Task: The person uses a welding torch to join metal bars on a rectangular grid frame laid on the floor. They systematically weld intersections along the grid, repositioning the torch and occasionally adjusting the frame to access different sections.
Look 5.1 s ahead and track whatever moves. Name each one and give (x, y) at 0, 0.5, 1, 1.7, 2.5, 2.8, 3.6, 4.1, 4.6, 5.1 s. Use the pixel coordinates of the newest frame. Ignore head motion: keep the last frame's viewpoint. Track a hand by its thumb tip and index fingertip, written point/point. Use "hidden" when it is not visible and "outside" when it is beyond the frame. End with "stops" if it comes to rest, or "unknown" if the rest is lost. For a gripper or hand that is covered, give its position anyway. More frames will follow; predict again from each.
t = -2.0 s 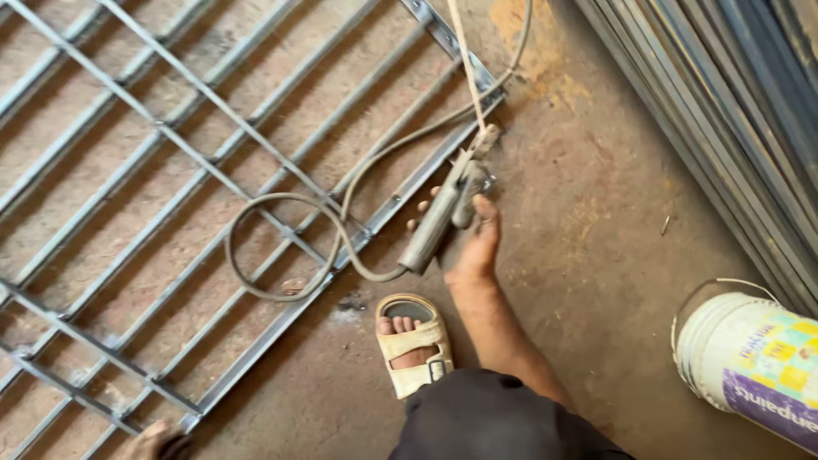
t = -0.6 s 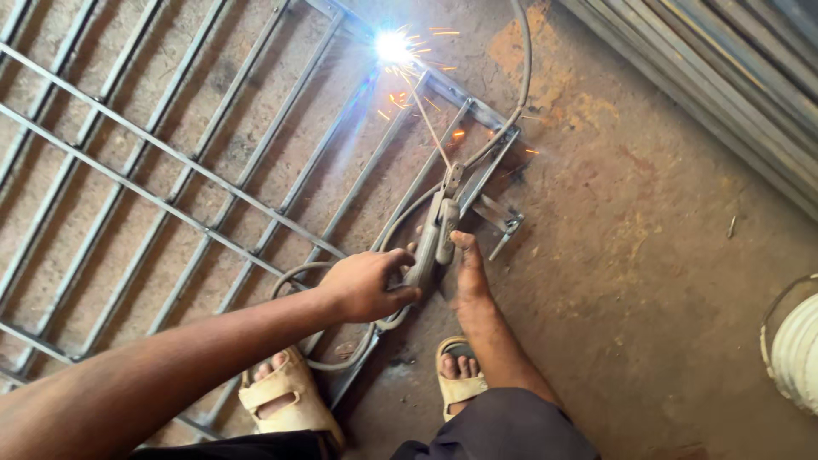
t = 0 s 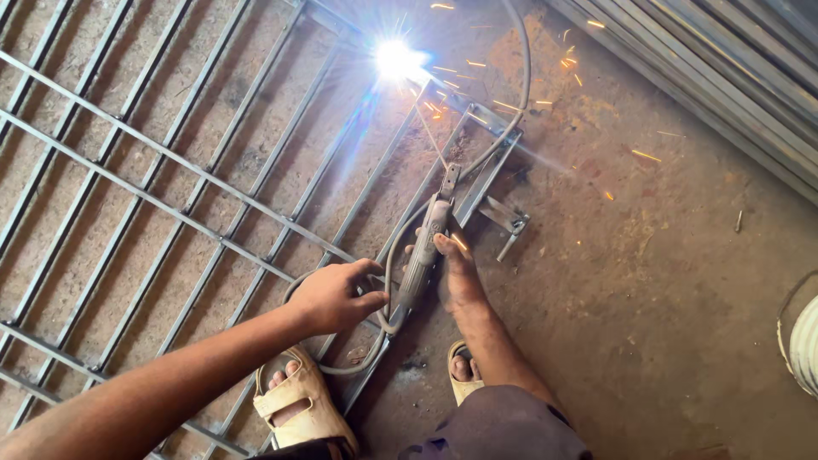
grey welding electrode holder with rod: (427, 245) (430, 241) (427, 242) (424, 240) (403, 199) (404, 200) (399, 203) (399, 204) (396, 204) (360, 214)
grey welding cable: (387, 275) (385, 288) (382, 287) (380, 285) (366, 295) (367, 293) (365, 293) (365, 292) (363, 292) (375, 282)
left hand: (385, 301)/(380, 275) (381, 299)/(377, 277) (379, 296)/(376, 274) (372, 293)/(368, 270) (342, 300)/(336, 277) (342, 299)/(337, 276) (343, 297)/(338, 275) (342, 298)/(337, 275) (342, 299)/(336, 276) (334, 300)/(331, 276)
right hand: (440, 237)/(432, 211) (442, 235)/(437, 205) (442, 234)/(437, 202) (439, 233)/(432, 207) (408, 182)/(408, 165) (415, 184)/(406, 173) (408, 186)/(403, 173) (410, 187)/(403, 176) (404, 188)/(397, 177) (377, 198)/(365, 191)

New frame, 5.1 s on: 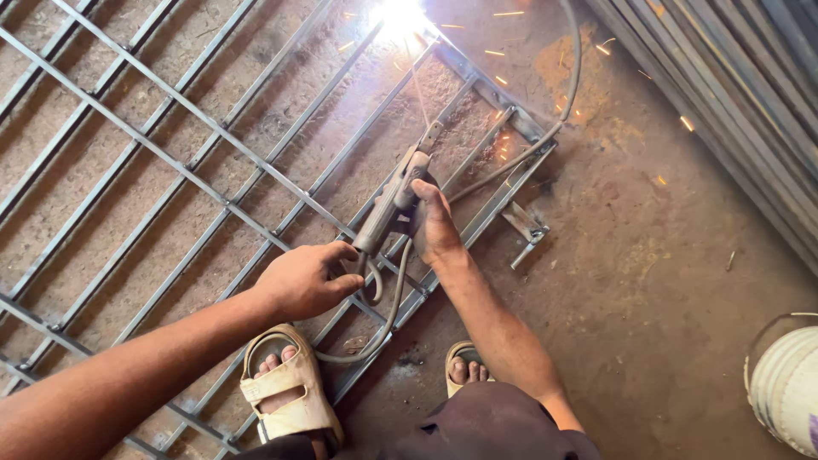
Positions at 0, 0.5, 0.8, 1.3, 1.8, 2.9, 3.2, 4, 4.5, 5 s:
grey welding electrode holder with rod: (396, 198) (445, 32) outside outside (367, 152) (314, 126) (374, 141) (375, 158) (371, 150) (380, 149)
grey welding cable: (401, 271) (348, 235) (338, 245) (301, 150) (313, 139) (489, 131) (441, 136) (353, 159) (339, 164) (338, 169)
left hand: (358, 283)/(353, 258) (380, 112)/(393, 107) (351, 113)/(358, 130) (185, 104)/(144, 55) (331, 223)/(314, 173) (325, 188)/(305, 175) (372, 208)/(352, 195) (349, 230)/(314, 185) (329, 231)/(299, 193) (324, 237)/(297, 199)
right hand: (420, 185)/(400, 175) outside outside outside (383, 131)/(371, 129) (661, 91)/(693, 88) (494, 99)/(473, 122) (399, 110)/(373, 131) (387, 106)/(379, 103) (397, 100)/(383, 115)

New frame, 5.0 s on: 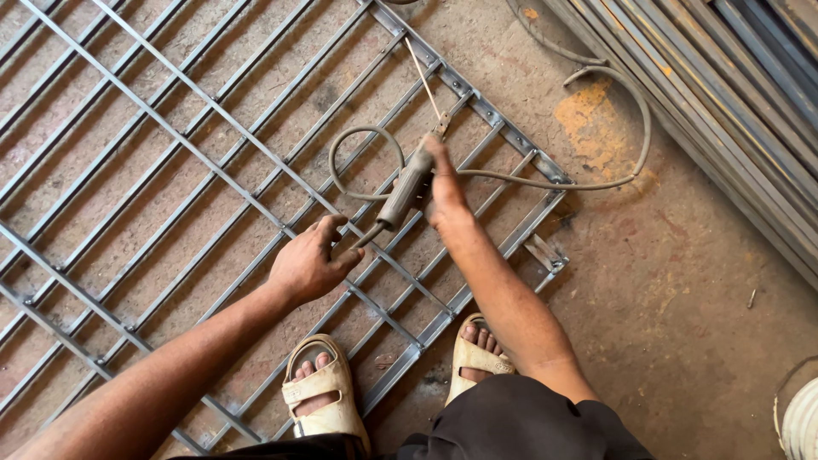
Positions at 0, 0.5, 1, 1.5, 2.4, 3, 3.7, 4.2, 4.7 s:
grey welding electrode holder with rod: (412, 180) (426, 182) (420, 181) (418, 180) (414, 178) (412, 181) (409, 177) (406, 178) (380, 160)
left hand: (362, 253)/(340, 221) (362, 249)/(341, 216) (357, 252)/(338, 218) (355, 253)/(335, 218) (352, 254)/(335, 220) (354, 254)/(335, 221) (352, 255)/(335, 222) (353, 252)/(338, 219) (308, 396)/(317, 307)
right hand: (428, 140)/(415, 152) (455, 148)/(433, 154) (446, 138)/(425, 149) (444, 136)/(424, 150) (437, 138)/(417, 152) (434, 141)/(415, 151) (430, 138)/(412, 148) (427, 138)/(408, 152) (396, 117)/(384, 132)

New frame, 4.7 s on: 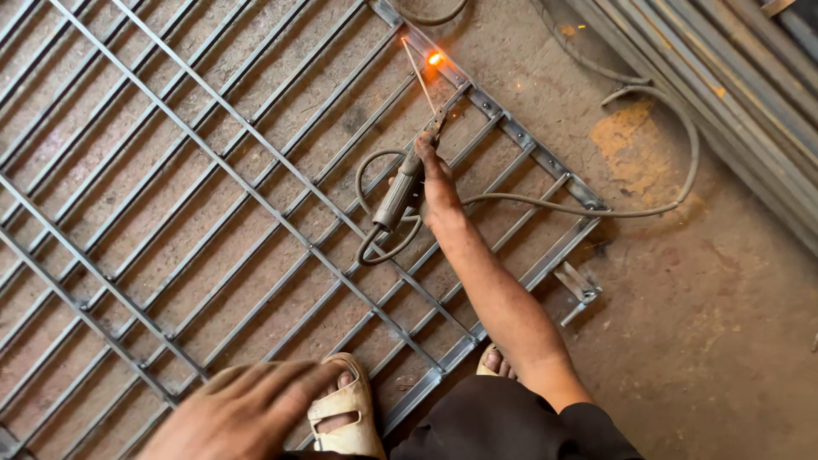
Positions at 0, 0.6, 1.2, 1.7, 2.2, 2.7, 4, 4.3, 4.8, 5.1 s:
grey welding electrode holder with rod: (405, 183) (395, 163) (395, 162) (395, 162) (397, 162) (400, 159) (460, 146) (523, 176) (486, 169) (519, 149)
grey welding cable: (415, 224) (410, 218) (412, 216) (411, 216) (413, 216) (415, 216) (425, 218) (473, 209) (455, 227) (475, 197)
left hand: (323, 433)/(335, 343) (315, 382)/(305, 289) (321, 387)/(308, 289) (318, 387)/(307, 291) (315, 390)/(308, 294) (315, 390)/(308, 294) (405, 344)/(391, 253) (318, 272)/(292, 238) (430, 409)/(421, 349) (487, 357)/(484, 315)
right hand: (422, 141)/(410, 154) (404, 125)/(398, 141) (405, 122)/(400, 135) (407, 123)/(400, 141) (411, 121)/(403, 140) (414, 117)/(405, 135) (509, 115)/(454, 120) (526, 173)/(518, 145) (487, 164)/(472, 130) (517, 185)/(513, 132)

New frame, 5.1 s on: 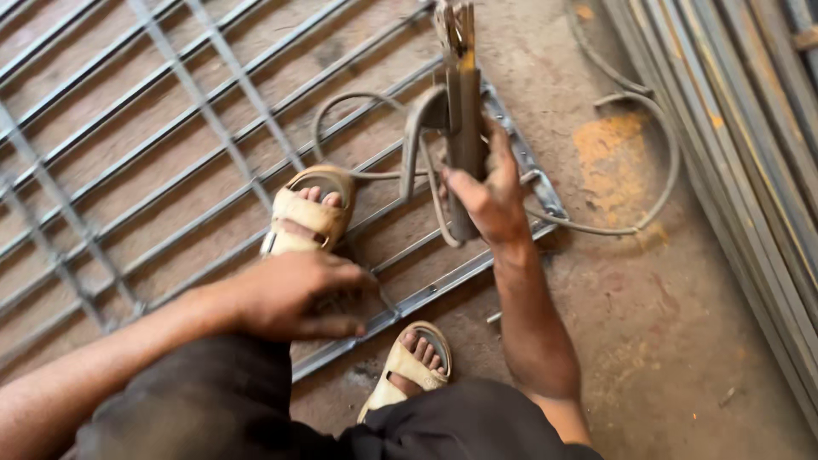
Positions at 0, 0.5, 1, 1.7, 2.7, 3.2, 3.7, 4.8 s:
grey welding electrode holder with rod: (461, 134) (504, 108) (421, 0) (393, 11) (409, 24) (403, 20) stops
grey welding cable: (403, 175) (424, 167) (363, 183) (436, 173) (442, 169) stops
left hand: (358, 343)/(374, 300) (445, 235)/(451, 228) (459, 137)/(471, 139) (409, 131)/(421, 133) stops
right hand: (448, 172)/(462, 114) (527, 157)/(534, 99) (443, 53)/outside (416, 50)/outside (437, 59)/(428, 8) (432, 53)/(425, 8) (431, 48)/(424, 6) (430, 46)/(423, 5)

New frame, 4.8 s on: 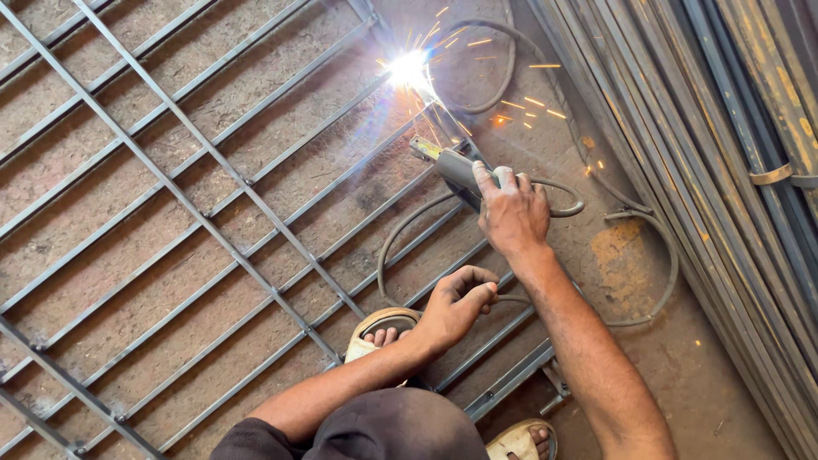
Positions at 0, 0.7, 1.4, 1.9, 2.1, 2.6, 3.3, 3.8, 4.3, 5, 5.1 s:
grey welding electrode holder with rod: (458, 171) (465, 149) (432, 115) (429, 116) (427, 116) (426, 117) (424, 117) (422, 116) (420, 114) (465, 79) (471, 53)
left hand: (492, 286)/(498, 285) (382, 188)/(375, 175) (348, 138)/(298, 125) (345, 140)/(298, 125) (344, 140)/(298, 125) (344, 142)/(299, 126) (343, 141)/(300, 126) (344, 140)/(300, 127) (344, 142)/(299, 126) (339, 148)/(307, 132) (339, 151)/(308, 132)
right hand: (489, 198)/(480, 164) (491, 186)/(488, 138) (461, 144)/(452, 103) (459, 148)/(449, 109) (457, 147)/(448, 109) (456, 145)/(446, 109) (453, 147)/(444, 110) (453, 144)/(443, 109) (450, 143)/(439, 108) (489, 121)/(488, 70) (499, 101)/(496, 46)

